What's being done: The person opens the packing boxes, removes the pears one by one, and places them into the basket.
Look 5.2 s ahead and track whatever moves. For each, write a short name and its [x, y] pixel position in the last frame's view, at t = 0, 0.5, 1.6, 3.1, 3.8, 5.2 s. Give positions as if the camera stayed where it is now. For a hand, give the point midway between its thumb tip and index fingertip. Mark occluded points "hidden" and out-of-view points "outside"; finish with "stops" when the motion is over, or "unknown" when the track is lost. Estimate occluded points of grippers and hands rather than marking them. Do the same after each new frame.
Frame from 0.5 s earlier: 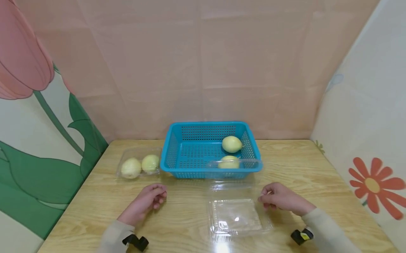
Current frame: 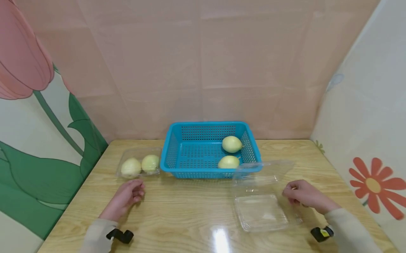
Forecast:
clear plastic clamshell box: [262, 201] [284, 196] [287, 178] [287, 168] stops
clear plastic clamshell box: [140, 163] [140, 163] [140, 163] [139, 166] [138, 169] [138, 185]
pale yellow pear: [150, 164] [150, 164] [150, 164] [149, 166] [148, 169] [149, 188]
pale yellow pear: [131, 168] [131, 168] [131, 168] [129, 170] [127, 173] [126, 189]
left hand: [150, 182] [138, 181] [131, 177] [121, 174] [120, 176] [121, 188]
right hand: [293, 196] [312, 189] [314, 168] [331, 162] [307, 178] [267, 200]

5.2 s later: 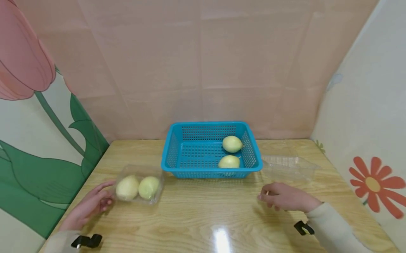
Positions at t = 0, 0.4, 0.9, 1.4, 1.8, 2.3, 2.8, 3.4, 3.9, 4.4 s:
clear plastic clamshell box: [139, 185] [144, 190] [155, 194] [169, 196] [180, 196] [192, 196] [204, 197] [215, 197] [220, 195] [220, 195]
pale yellow pear: [149, 188] [154, 193] [166, 197] [180, 198] [191, 198] [205, 197] [217, 197] [225, 196] [234, 195] [234, 195]
pale yellow pear: [127, 188] [132, 194] [143, 199] [157, 201] [167, 201] [181, 200] [193, 200] [207, 200] [209, 196] [209, 196]
left hand: [121, 188] [125, 194] [137, 198] [151, 200] [162, 199] [176, 200] [188, 201] [200, 201] [201, 202] [202, 212]
right hand: [268, 200] [266, 202] [265, 203] [263, 204] [261, 205] [255, 204] [249, 204] [225, 209] [208, 216] [204, 215]

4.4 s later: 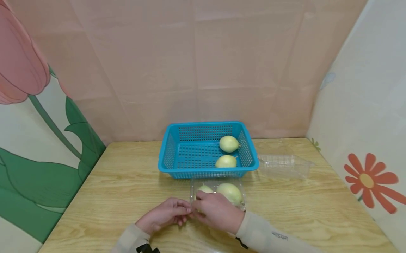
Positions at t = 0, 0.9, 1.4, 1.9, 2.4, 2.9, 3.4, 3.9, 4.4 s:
pale yellow pear: [230, 194] [230, 194] [230, 194] [230, 194] [230, 194] [230, 194] [230, 194] [230, 194] [222, 199]
left hand: [199, 212] [199, 214] [199, 214] [200, 213] [199, 205] [198, 205] [196, 207] [195, 209] [195, 203]
right hand: [202, 214] [202, 214] [200, 212] [202, 210] [207, 208] [210, 207] [211, 196] [218, 202] [229, 202]

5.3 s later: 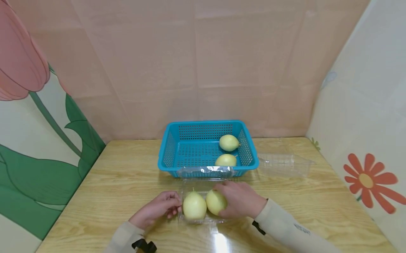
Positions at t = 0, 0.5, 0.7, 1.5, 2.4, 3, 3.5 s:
pale yellow pear: [216, 202] [216, 202] [216, 202] [218, 202] [244, 180] [238, 155] [225, 141]
right hand: [225, 202] [224, 203] [223, 203] [226, 204] [251, 181] [246, 155] [232, 139]

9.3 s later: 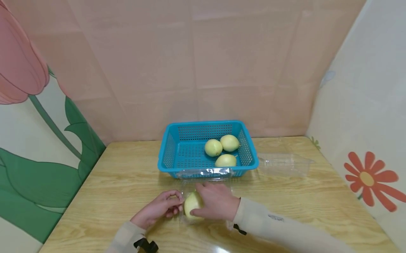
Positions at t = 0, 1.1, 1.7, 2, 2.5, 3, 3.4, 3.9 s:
clear plastic clamshell box: [206, 197] [205, 197] [202, 197] [198, 199] [192, 199] [188, 198] [184, 200] [183, 200]
pale yellow pear: [193, 206] [195, 206] [200, 204] [203, 202] [219, 201] [232, 178] [220, 153] [208, 149]
left hand: [191, 202] [190, 202] [187, 203] [183, 203] [178, 202] [171, 201] [168, 201] [168, 202]
right hand: [202, 203] [200, 204] [205, 205] [208, 203] [225, 201] [236, 178] [223, 152] [210, 148]

